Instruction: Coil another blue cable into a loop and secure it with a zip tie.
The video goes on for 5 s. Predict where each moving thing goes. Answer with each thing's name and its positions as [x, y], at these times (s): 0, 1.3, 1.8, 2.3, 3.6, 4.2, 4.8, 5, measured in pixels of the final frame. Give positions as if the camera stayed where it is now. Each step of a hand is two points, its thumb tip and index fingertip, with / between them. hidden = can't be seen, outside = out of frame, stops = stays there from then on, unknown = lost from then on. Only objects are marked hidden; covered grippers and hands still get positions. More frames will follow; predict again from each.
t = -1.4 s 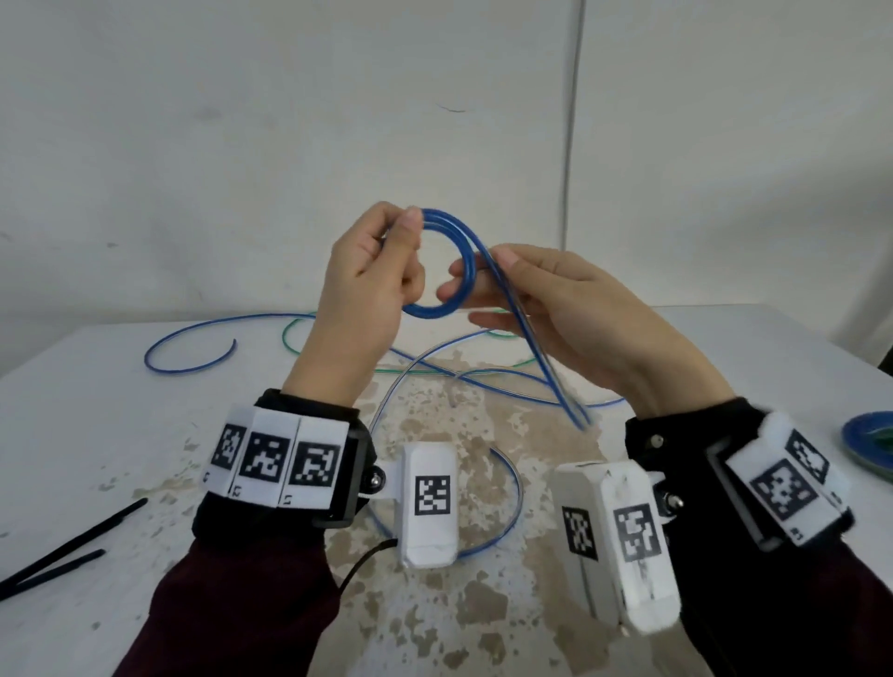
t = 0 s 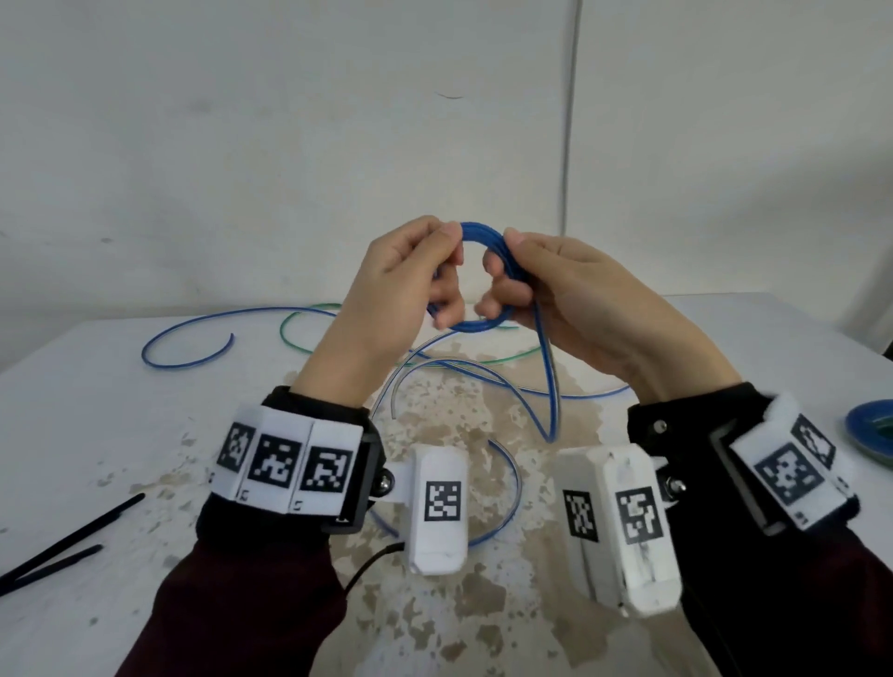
blue cable: [505, 265] [494, 276] [508, 284] [509, 304] [482, 265] [472, 264] [497, 289] [503, 345]
left hand: [446, 229]/[450, 270] [440, 199]/[443, 258] [448, 219]/[446, 270] [463, 229]/[450, 288] [410, 193]/[410, 249] [394, 200]/[402, 254] [435, 224]/[437, 269] [466, 240]/[464, 291]
right hand: [503, 233]/[485, 277] [497, 227]/[459, 273] [494, 221]/[468, 276] [489, 231]/[471, 286] [485, 221]/[444, 256] [481, 236]/[432, 261] [478, 232]/[453, 286] [486, 228]/[492, 284]

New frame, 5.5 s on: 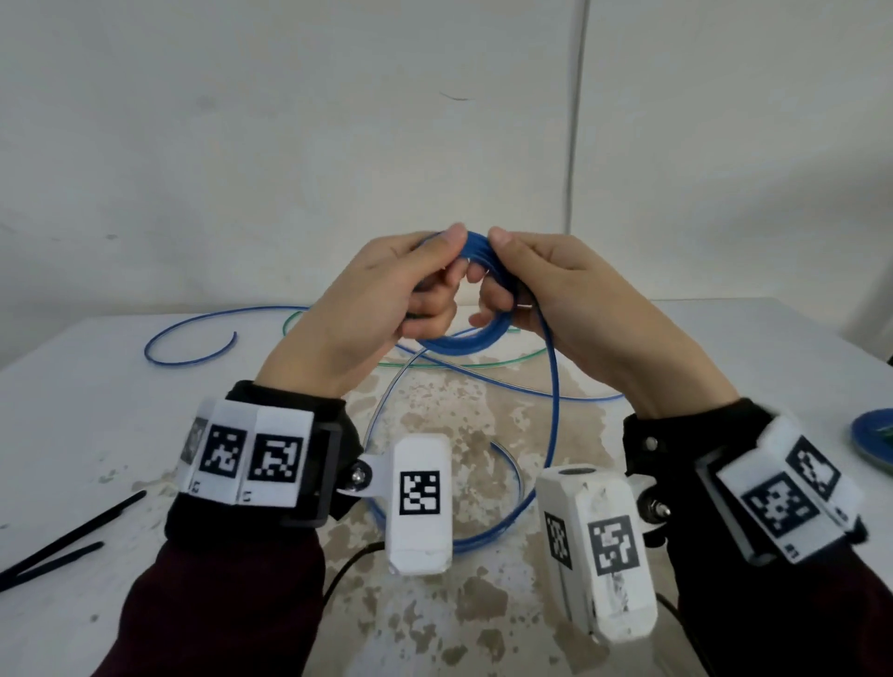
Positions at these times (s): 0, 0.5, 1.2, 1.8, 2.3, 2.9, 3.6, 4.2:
blue cable: [500, 321] [522, 308] [489, 293] [484, 257] [485, 282] [495, 298] [488, 293] [481, 317]
left hand: [461, 230]/[455, 289] [468, 240]/[469, 286] [470, 228]/[470, 287] [436, 192]/[450, 252] [451, 218]/[460, 269] [470, 223]/[464, 274] [464, 221]/[464, 277] [467, 248]/[468, 296]
right hand: [494, 232]/[470, 284] [496, 227]/[481, 288] [509, 220]/[501, 275] [524, 211]/[481, 252] [511, 232]/[477, 267] [520, 236]/[488, 275] [515, 236]/[489, 279] [496, 241]/[481, 294]

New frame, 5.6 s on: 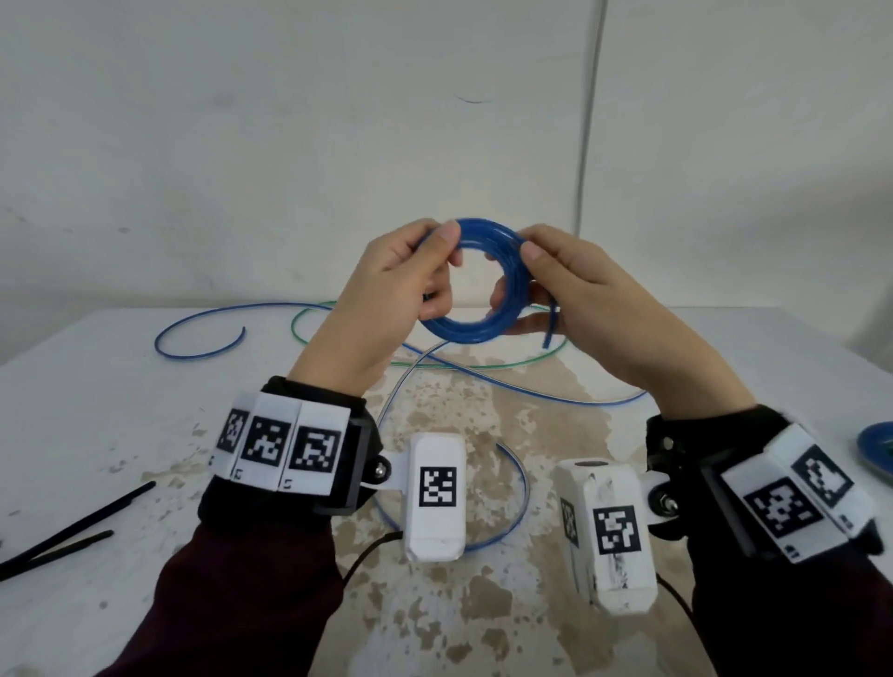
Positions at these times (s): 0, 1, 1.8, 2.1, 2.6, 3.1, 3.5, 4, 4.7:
blue cable: [474, 281] [480, 301] [467, 277] [484, 314] [411, 327] [181, 478] [103, 512] [150, 471] [525, 354]
black zip tie: hidden hidden hidden hidden hidden hidden [60, 529] [62, 393] [455, 276]
left hand: [450, 229]/[453, 271] [470, 236]/[468, 259] [436, 220]/[437, 250] [468, 249]/[487, 256] [398, 249]/[403, 267] [41, 496]/[46, 476] outside [39, 421]/[21, 430] [451, 251]/[468, 247]
right hand: [521, 247]/[485, 263] [511, 251]/[495, 308] [509, 240]/[498, 282] [505, 251]/[502, 300] [445, 258]/[419, 316] [215, 381]/[201, 457] [131, 412]/[117, 488] [173, 375]/[164, 447] [525, 277]/[536, 332]

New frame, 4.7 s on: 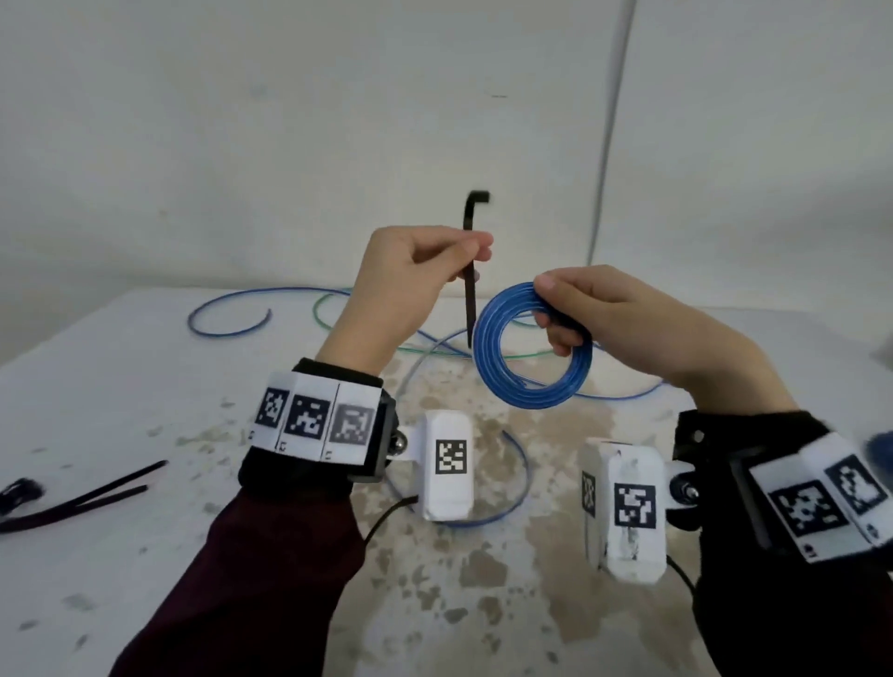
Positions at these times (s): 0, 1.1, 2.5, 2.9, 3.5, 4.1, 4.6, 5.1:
blue cable: [532, 345] [473, 332] [468, 324] [480, 316] [490, 338] [507, 344] [511, 342] [497, 357]
black zip tie: [469, 268] [486, 316] [492, 279] [502, 263] [523, 276] [544, 239] [555, 226] [543, 232]
left hand: [466, 244]/[482, 241] [490, 257]/[485, 277] [477, 247]/[504, 242] [475, 249]/[502, 243] [493, 267]/[525, 283] [511, 269]/[531, 287] [550, 266]/[548, 301] [553, 285]/[531, 321]
right hand: [535, 272]/[543, 325] [497, 262]/[502, 316] [504, 255]/[507, 303] [500, 253]/[500, 303] [504, 251]/[503, 262] [524, 247]/[525, 272] [543, 233]/[557, 262] [533, 244]/[544, 270]

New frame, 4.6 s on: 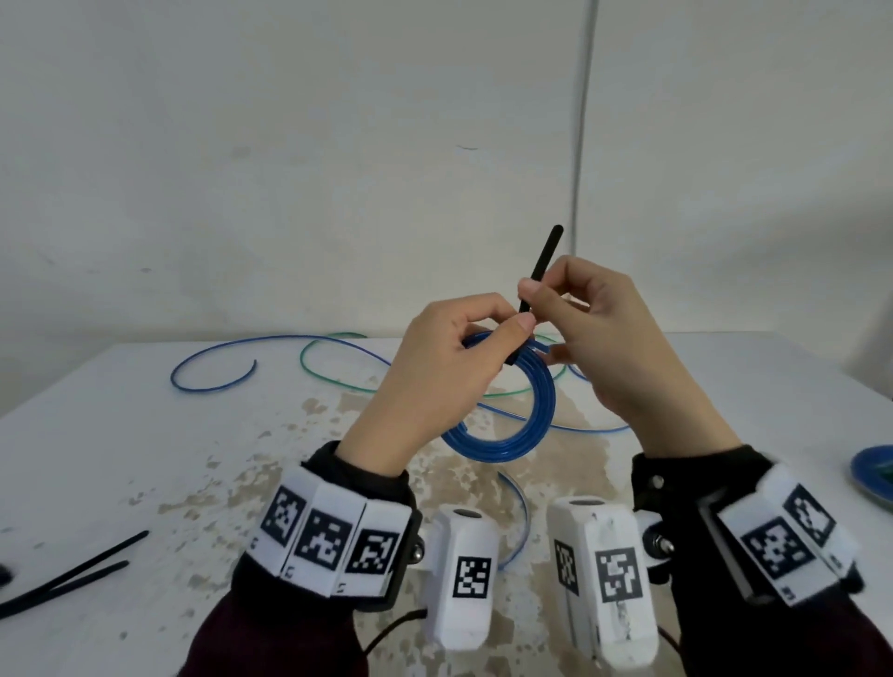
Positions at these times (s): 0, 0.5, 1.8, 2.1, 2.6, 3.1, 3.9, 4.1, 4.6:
blue cable: [500, 398] [487, 413] [524, 398] [586, 409] outside outside outside outside hidden
black zip tie: [533, 285] [522, 291] [545, 271] [574, 301] outside outside outside outside hidden
left hand: [532, 313]/[533, 346] [536, 331]/[518, 367] [533, 311]/[540, 341] [553, 310]/[563, 342] [760, 384]/[793, 412] [736, 470]/[764, 483] [710, 465]/[737, 473] [643, 431]/[671, 453] [381, 513]/[355, 510]
right hand: [522, 281]/[538, 308] [514, 292]/[527, 316] [517, 295]/[536, 309] [574, 313]/[543, 335] outside outside outside [767, 458]/[753, 457] [464, 468]/[460, 468]

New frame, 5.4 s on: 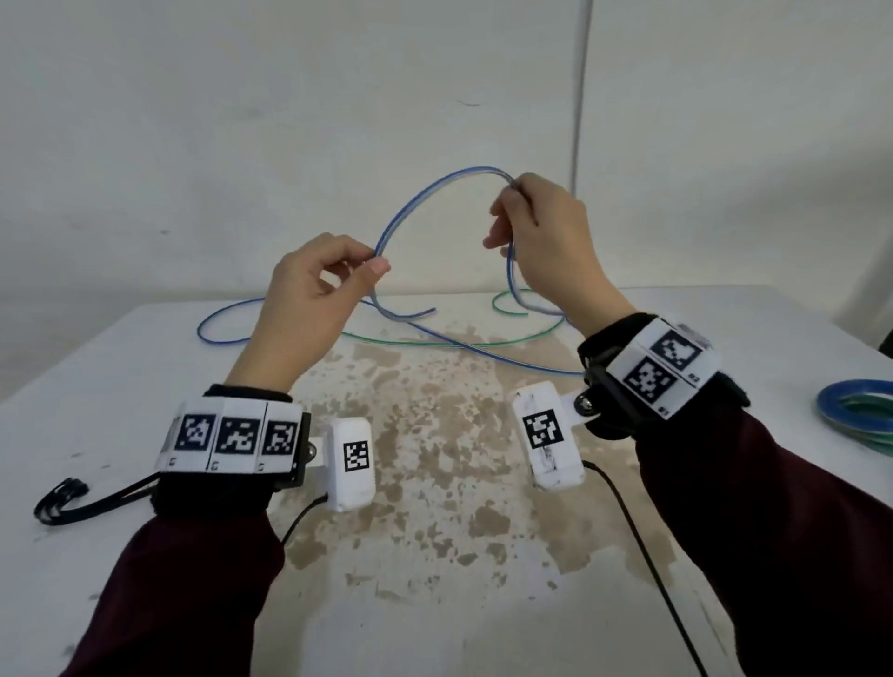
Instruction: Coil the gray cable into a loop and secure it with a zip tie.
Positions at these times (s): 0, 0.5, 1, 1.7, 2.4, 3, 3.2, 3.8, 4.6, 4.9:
gray-blue translucent cable: [481, 170] [504, 208] [518, 194] [536, 219] [490, 258] [499, 268] [509, 288] [502, 279] [498, 311] [504, 269]
left hand: [378, 256]/[384, 271] [398, 201]/[413, 226] [428, 214]/[445, 237] [483, 256]/[472, 278] [463, 260]/[459, 285] [452, 228]/[450, 258] [460, 260]/[464, 288] [454, 239]/[448, 269] [465, 243]/[461, 281] [451, 216]/[460, 254]
right hand: [511, 194]/[494, 216] [510, 232]/[478, 248] [514, 228]/[501, 226] [485, 265]/[483, 276] [514, 256]/[506, 292] [486, 242]/[490, 266] [489, 248]/[500, 278] [493, 242]/[482, 278] [484, 247]/[489, 282] [501, 243]/[476, 271]

